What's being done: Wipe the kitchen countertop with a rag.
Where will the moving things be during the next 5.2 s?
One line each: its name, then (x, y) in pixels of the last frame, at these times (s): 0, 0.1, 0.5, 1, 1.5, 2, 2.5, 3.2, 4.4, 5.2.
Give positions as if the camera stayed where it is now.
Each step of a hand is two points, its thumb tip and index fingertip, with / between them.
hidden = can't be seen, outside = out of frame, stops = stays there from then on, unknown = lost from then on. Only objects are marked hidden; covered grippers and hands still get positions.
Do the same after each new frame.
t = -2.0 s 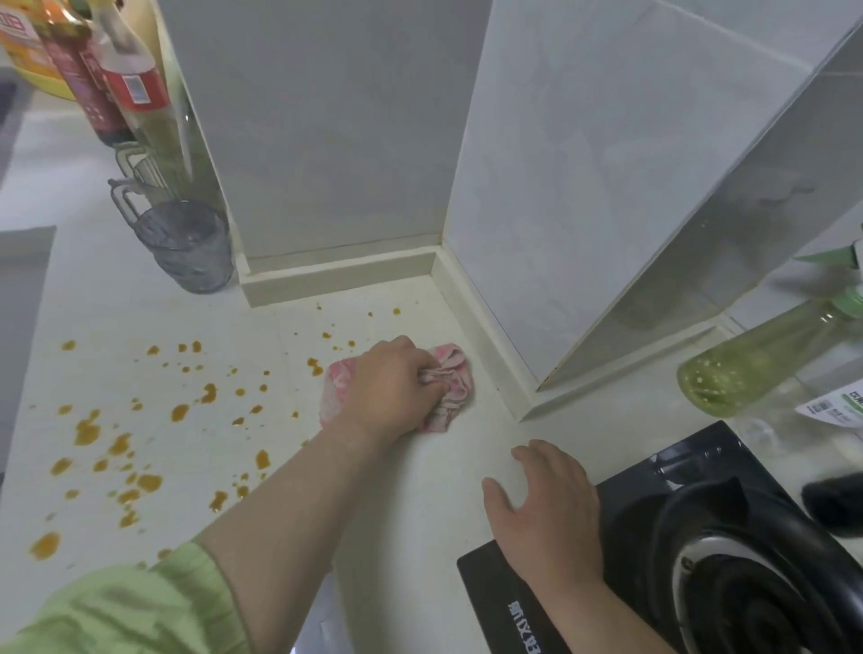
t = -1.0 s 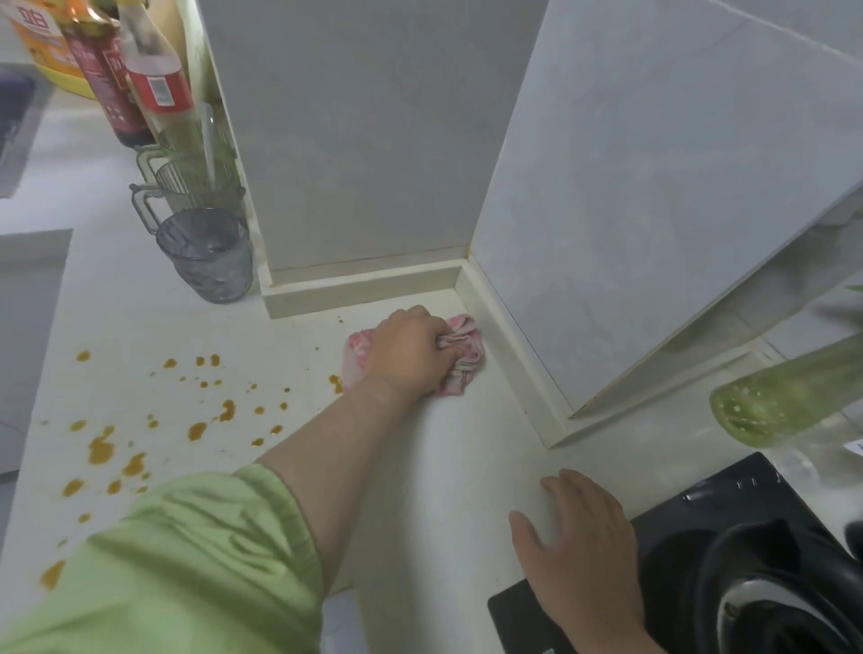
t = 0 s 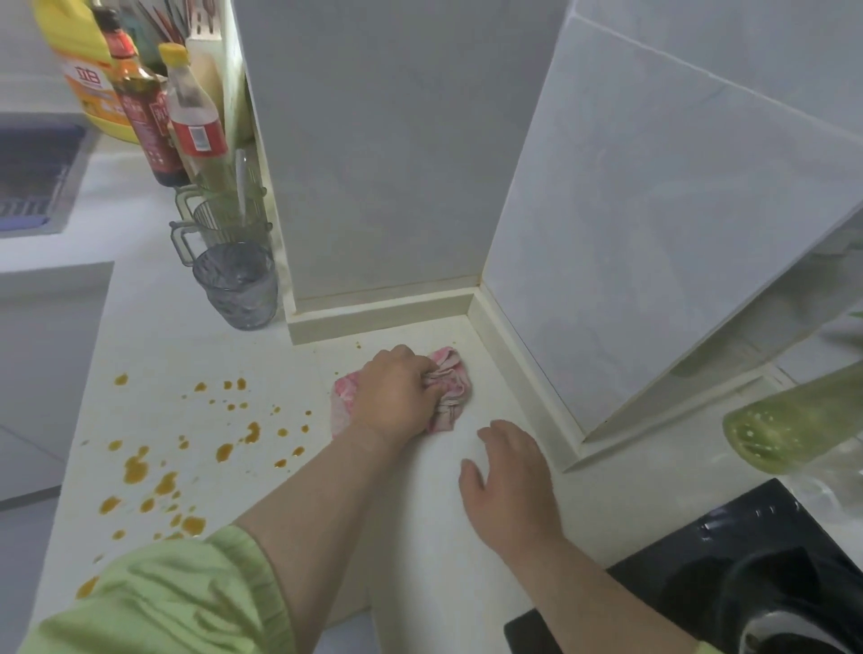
pink and white rag: (403, 392) (403, 384) (403, 343) (398, 372) (406, 356) (397, 364) (375, 412) (352, 374) (331, 466) (327, 486)
left hand: (445, 383)/(435, 375) (444, 375)/(436, 368) (443, 336)/(429, 333) (444, 366)/(432, 366) (445, 356)/(434, 347) (438, 364)/(432, 342) (424, 407)/(417, 387) (393, 373)/(384, 360) (381, 464)/(374, 432) (381, 474)/(374, 441)
right hand: (469, 469)/(480, 447) (469, 468)/(479, 446) (470, 467)/(480, 444) (470, 468)/(479, 446) (466, 469)/(479, 445) (466, 468)/(479, 443) (466, 469)/(478, 445) (466, 466)/(478, 445) (452, 474)/(477, 442) (440, 510)/(462, 463)

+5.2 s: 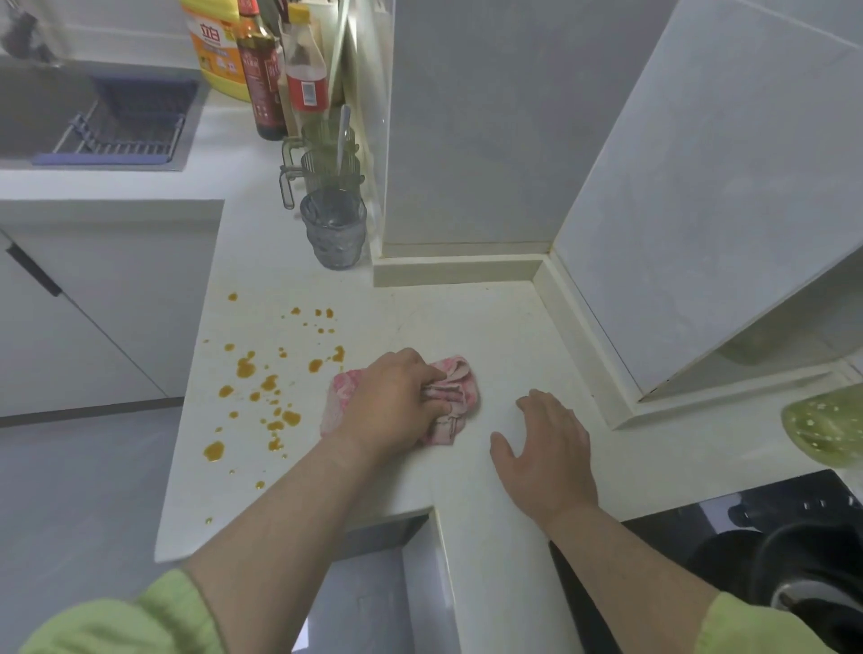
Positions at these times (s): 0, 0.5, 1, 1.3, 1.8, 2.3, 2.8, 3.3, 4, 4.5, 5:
pink and white rag: (403, 401) (397, 440) (376, 468) (367, 422) (360, 373) (354, 337) (357, 310) (351, 338) (329, 411) (304, 447) (295, 430)
left hand: (452, 397)/(446, 370) (450, 438)/(444, 411) (427, 466)/(418, 451) (416, 414)/(411, 397) (407, 366)/(400, 341) (396, 331)/(390, 308) (391, 310)/(385, 297) (395, 335)/(390, 316) (379, 405)/(376, 376) (358, 441)/(357, 410) (347, 426)/(345, 392)
right hand: (498, 438)/(519, 405) (497, 438)/(519, 405) (498, 438)/(519, 407) (499, 438)/(518, 407) (452, 375)/(463, 347) (453, 360)/(455, 348) (454, 360)/(454, 346) (453, 359)/(454, 348) (439, 386)/(438, 367) (420, 409)/(421, 392) (419, 412)/(420, 390)

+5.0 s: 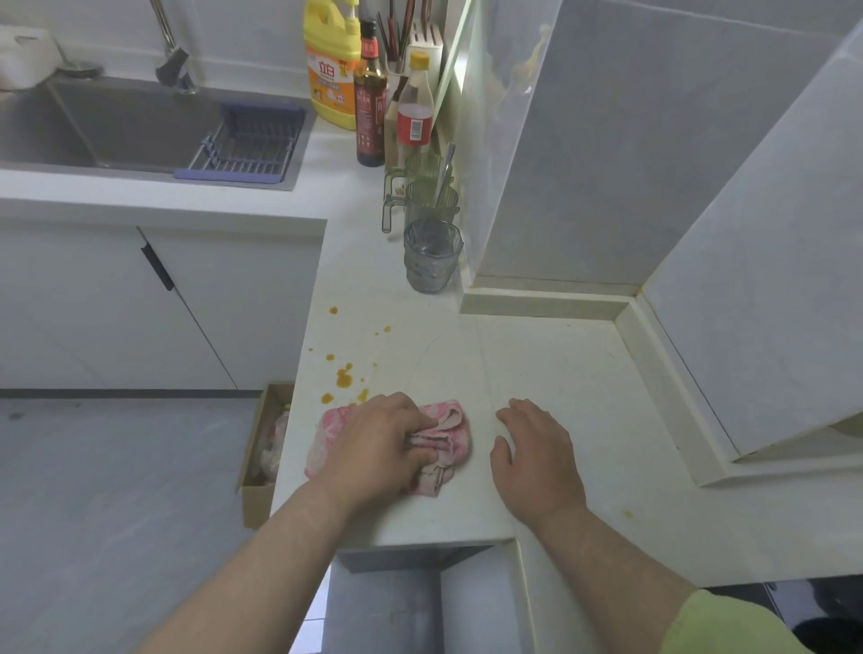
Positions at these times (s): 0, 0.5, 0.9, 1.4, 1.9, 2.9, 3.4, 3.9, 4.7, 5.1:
pink and white rag: (391, 445) (330, 493) (323, 467) (330, 409) (339, 367) (347, 328) (351, 321) (353, 321) (346, 344) (355, 299)
left hand: (440, 447)/(437, 415) (378, 500)/(381, 463) (366, 470)/(367, 447) (368, 414)/(365, 392) (378, 367)/(375, 348) (384, 329)/(375, 321) (385, 321)/(376, 313) (390, 323)/(370, 324) (379, 344)/(367, 340) (386, 298)/(382, 289)
right hand: (503, 442)/(501, 420) (503, 446)/(500, 428) (469, 466)/(465, 443) (465, 464)/(463, 439) (466, 464)/(464, 438) (462, 452)/(464, 434) (436, 368)/(449, 353) stops

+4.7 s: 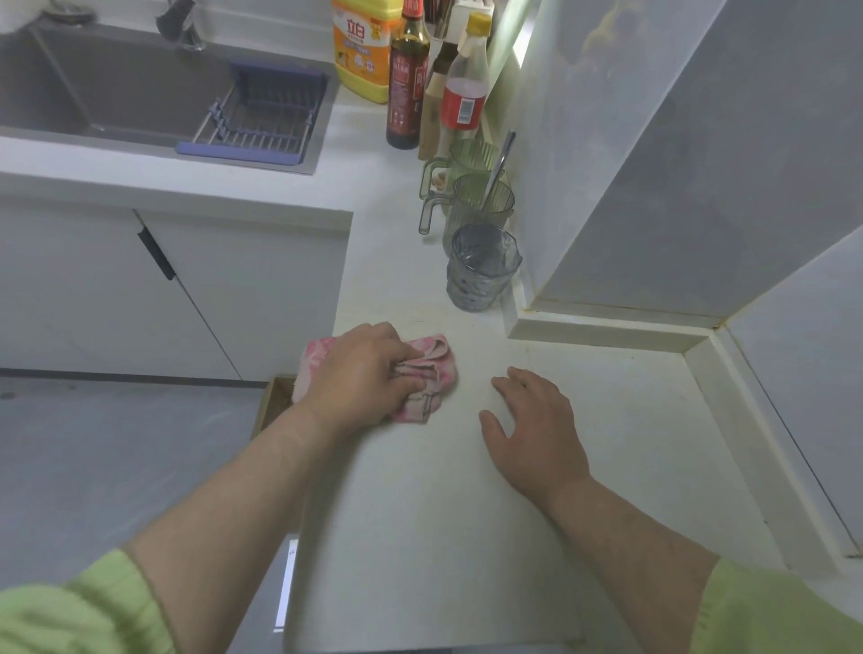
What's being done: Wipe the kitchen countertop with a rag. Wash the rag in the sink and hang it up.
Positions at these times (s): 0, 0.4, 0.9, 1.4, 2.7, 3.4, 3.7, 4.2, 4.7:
pink and white rag: (379, 378) (388, 319) (377, 323) (328, 416) hidden hidden hidden hidden outside
left hand: (420, 381)/(404, 372) (425, 320)/(421, 307) (416, 326)/(405, 313) (365, 419)/(350, 428) unknown

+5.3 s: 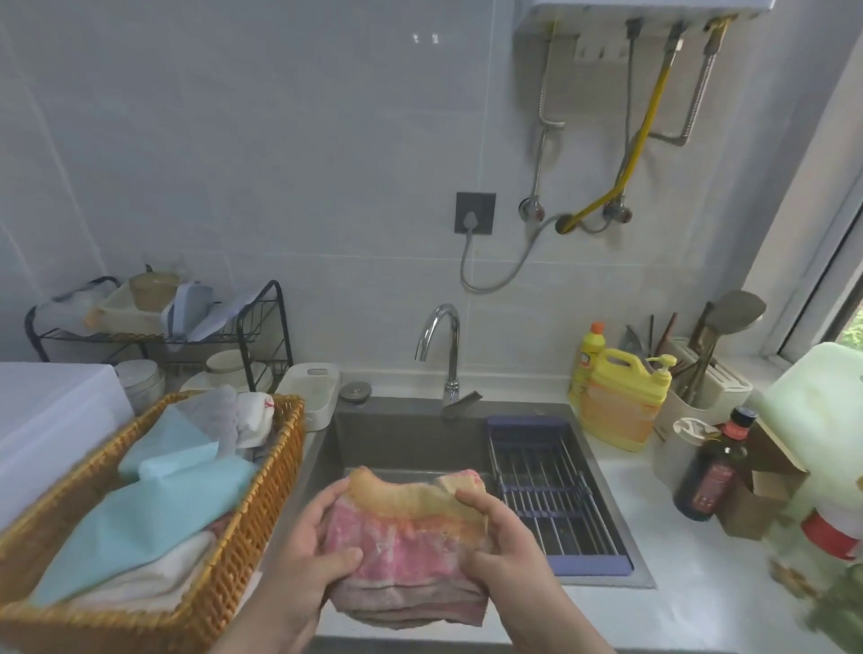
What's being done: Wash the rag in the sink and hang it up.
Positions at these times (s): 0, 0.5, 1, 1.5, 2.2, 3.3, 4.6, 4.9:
pink and white rag: (409, 546) (402, 442) (393, 407) (399, 397) (398, 404) (398, 410) (420, 415) (426, 410)
chrome faucet lever: (461, 403) (461, 403) (464, 398) (466, 402) (462, 398) (461, 384) stops
left hand: (367, 564)/(361, 491) (382, 450)/(394, 436) (382, 418)/(389, 389) (392, 404)/(394, 384) (388, 414)/(393, 386) (389, 419)/(391, 391) (403, 412)/(399, 406) (415, 389)/(413, 398)
right hand: (467, 578)/(447, 505) (440, 460)/(437, 412) (471, 397)/(475, 385) (475, 390)/(473, 387) (478, 390)/(473, 391) (467, 408)/(470, 416) (440, 400)/(433, 390) (436, 384)/(427, 388)

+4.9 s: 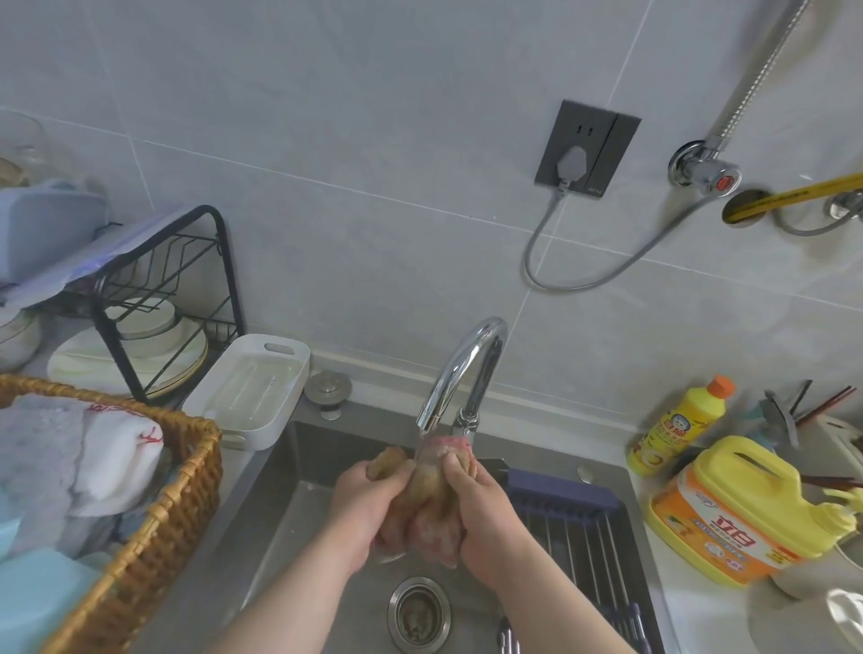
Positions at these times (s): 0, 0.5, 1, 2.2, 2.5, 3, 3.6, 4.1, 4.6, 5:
pink and white rag: (421, 502) (405, 520) (423, 513) (387, 513) (403, 516) (433, 520) (429, 481) (395, 519) (381, 508) (399, 524)
left hand: (410, 458)/(403, 471) (364, 439)/(380, 472) (414, 458)/(449, 471) (377, 483)/(371, 462) (344, 438)/(373, 466) (387, 447)/(404, 462) (385, 462)/(386, 453) (379, 494)/(369, 500) (354, 511)/(352, 534) (384, 516)/(404, 491)
right hand: (446, 457)/(429, 457) (443, 441)/(425, 459) (437, 435)/(396, 468) (403, 481)/(419, 472) (459, 450)/(436, 474) (478, 474)/(464, 482) (487, 457)/(476, 460) (484, 419)/(470, 444) (429, 450)/(423, 445) (414, 435)/(396, 452)

